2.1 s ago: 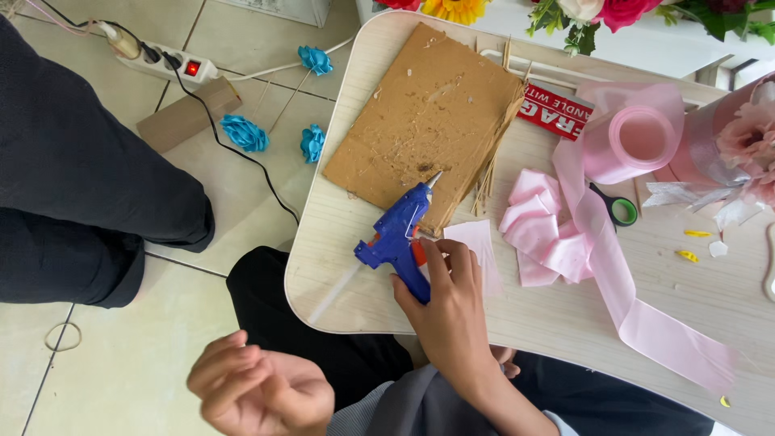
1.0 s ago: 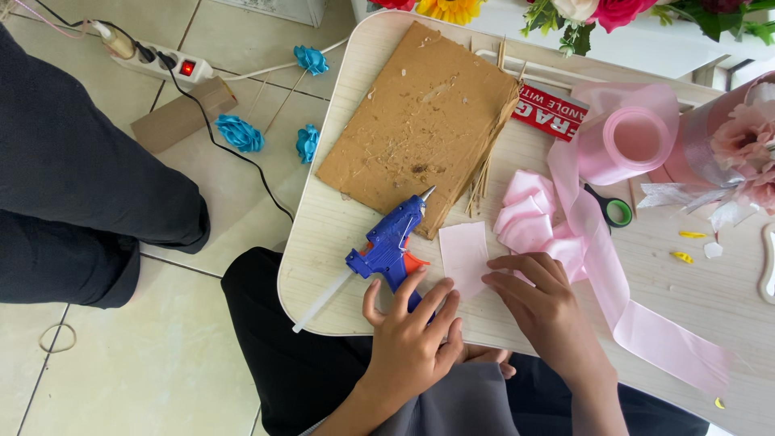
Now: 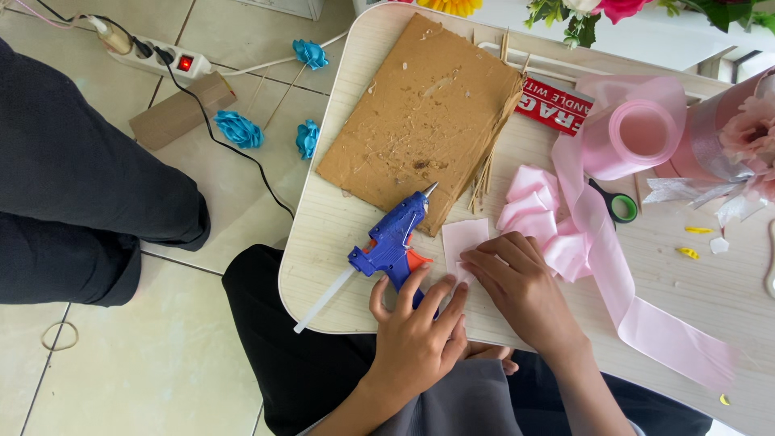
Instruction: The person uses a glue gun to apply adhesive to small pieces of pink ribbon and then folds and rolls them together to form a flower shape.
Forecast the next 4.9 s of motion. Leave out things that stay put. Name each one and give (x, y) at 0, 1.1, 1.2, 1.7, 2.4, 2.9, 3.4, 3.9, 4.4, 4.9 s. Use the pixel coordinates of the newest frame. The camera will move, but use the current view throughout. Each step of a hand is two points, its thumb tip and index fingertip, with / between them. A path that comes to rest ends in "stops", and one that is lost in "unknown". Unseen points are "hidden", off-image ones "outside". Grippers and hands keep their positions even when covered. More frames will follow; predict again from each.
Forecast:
blue hot glue gun: (390, 243) (390, 243) (390, 243) (390, 243) (390, 243) (390, 243) (385, 246) (518, 286) (547, 330) (533, 326)
left hand: (460, 316)/(465, 288) (460, 315)/(464, 288) (460, 316)/(463, 289) (460, 314)/(463, 290) (465, 317)/(468, 281) (450, 332)/(456, 308) (397, 359)/(412, 354) (439, 314)/(450, 293) (459, 319)/(472, 284) (460, 319)/(474, 284)
right hand: (469, 266)/(467, 256) (469, 292)/(465, 267) (469, 294)/(465, 267) (470, 292)/(465, 270) (483, 293)/(480, 266) (489, 289)/(490, 267) (389, 296)/(404, 264) (512, 330)/(479, 302) (549, 378)/(513, 335) (543, 363)/(507, 348)

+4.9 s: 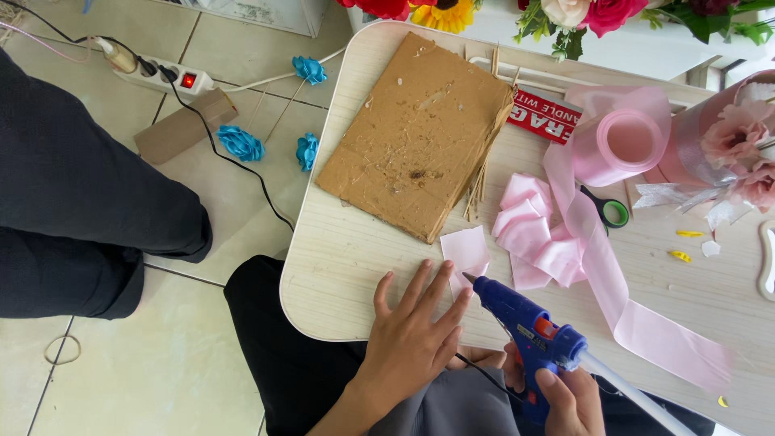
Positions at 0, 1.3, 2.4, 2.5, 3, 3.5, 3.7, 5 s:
blue hot glue gun: (530, 331) (520, 325) (519, 327) (521, 327) (525, 326) (532, 326) (536, 325) (566, 331)
right hand: (541, 367)/(506, 353) (530, 362)/(502, 354) (529, 363)/(502, 361) (528, 363)/(501, 361) (535, 363)/(508, 363) (541, 363)/(516, 357) (546, 362)/(518, 359) (570, 377)/(537, 339)

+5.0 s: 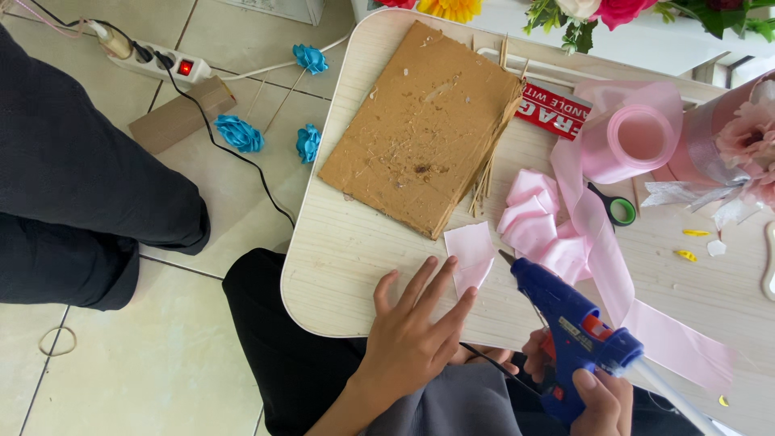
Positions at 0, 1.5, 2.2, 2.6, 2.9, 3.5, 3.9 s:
blue hot glue gun: (572, 329) (382, 240) stops
left hand: (459, 324)/(475, 290) (447, 308)/(451, 305) (458, 282)/(454, 298) (461, 274)/(453, 294) (461, 276)/(454, 288) (461, 312)/(467, 283) (480, 318)/(468, 284)
right hand: (575, 376)/(540, 336) (486, 294)/(477, 283) (484, 284)/(483, 278) (479, 275)/(484, 276) stops

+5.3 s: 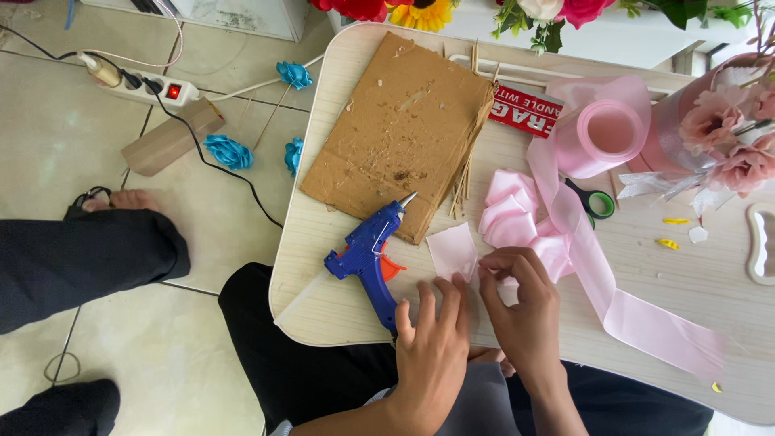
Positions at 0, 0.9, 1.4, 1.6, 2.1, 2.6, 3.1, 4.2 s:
small piece of pink ribbon: (453, 253) (460, 253) (481, 265) (484, 272) (482, 296) (492, 293) (484, 289) (487, 287)
left hand: (457, 315)/(456, 273) (521, 356)/(454, 274) (472, 303)/(464, 294) (466, 291)/(467, 290) (463, 280)/(467, 295) (482, 289)/(498, 295) (488, 307)/(494, 293) (471, 305)/(464, 266)
right hand: (487, 269)/(484, 269) (479, 274)/(479, 266) (483, 295)/(486, 292) (490, 313)/(491, 305) (506, 324)/(506, 323) (506, 304)/(507, 298) (494, 296)/(500, 292) (493, 296)/(499, 286)

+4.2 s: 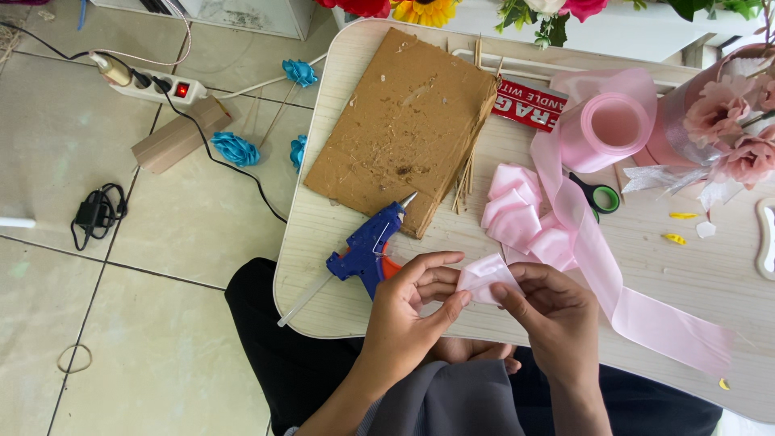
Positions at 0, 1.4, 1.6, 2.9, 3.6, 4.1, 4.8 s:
blue hot glue gun: (366, 249) (366, 249) (366, 249) (365, 248) (339, 235) (545, 300) (557, 304)
small piece of pink ribbon: (487, 279) (484, 280) (484, 279) (464, 261) (463, 265) stops
left hand: (471, 296)/(464, 258) (475, 295)/(463, 262) (472, 293)/(464, 261) (402, 302)/(371, 321) (360, 297)/(354, 299) (480, 351)/(499, 336) (457, 278)/(450, 255)
right hand: (494, 289)/(501, 279) (490, 287)/(499, 281) (491, 286)/(500, 281) (472, 269)/(480, 246) (443, 325)/(432, 318) (513, 343)/(469, 299) (533, 317)/(536, 307)

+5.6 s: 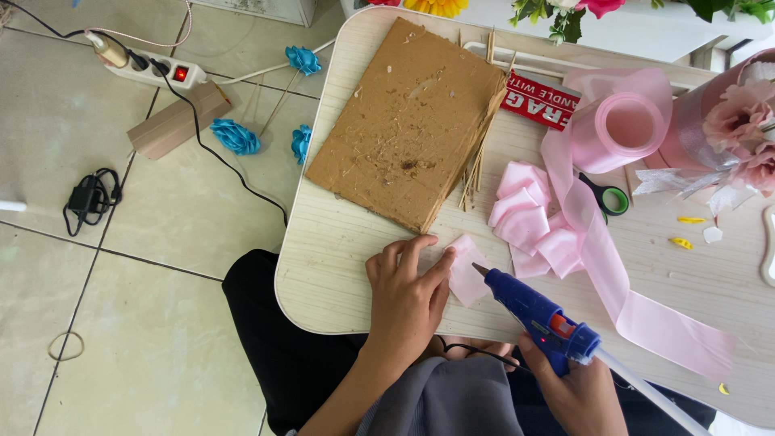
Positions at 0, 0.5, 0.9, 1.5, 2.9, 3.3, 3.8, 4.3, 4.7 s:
blue hot glue gun: (541, 319) (535, 317) (532, 317) (530, 317) (542, 311) (538, 313) (529, 318) (537, 314) (546, 290)
left hand: (444, 275)/(455, 253) (445, 276)/(454, 252) (447, 273)/(454, 252) (447, 271)/(455, 252) (445, 274)/(454, 252) (445, 274)/(453, 252) (447, 274)/(454, 251) (446, 272)/(454, 252) (357, 283)/(356, 265)
right hand: (525, 342)/(536, 354) (523, 342)/(532, 351) (520, 341)/(530, 343) (519, 343)/(535, 354) (529, 336)/(540, 354) (527, 337)/(527, 321) (520, 342)/(533, 348) (526, 339)/(532, 335) (548, 339)/(521, 298)

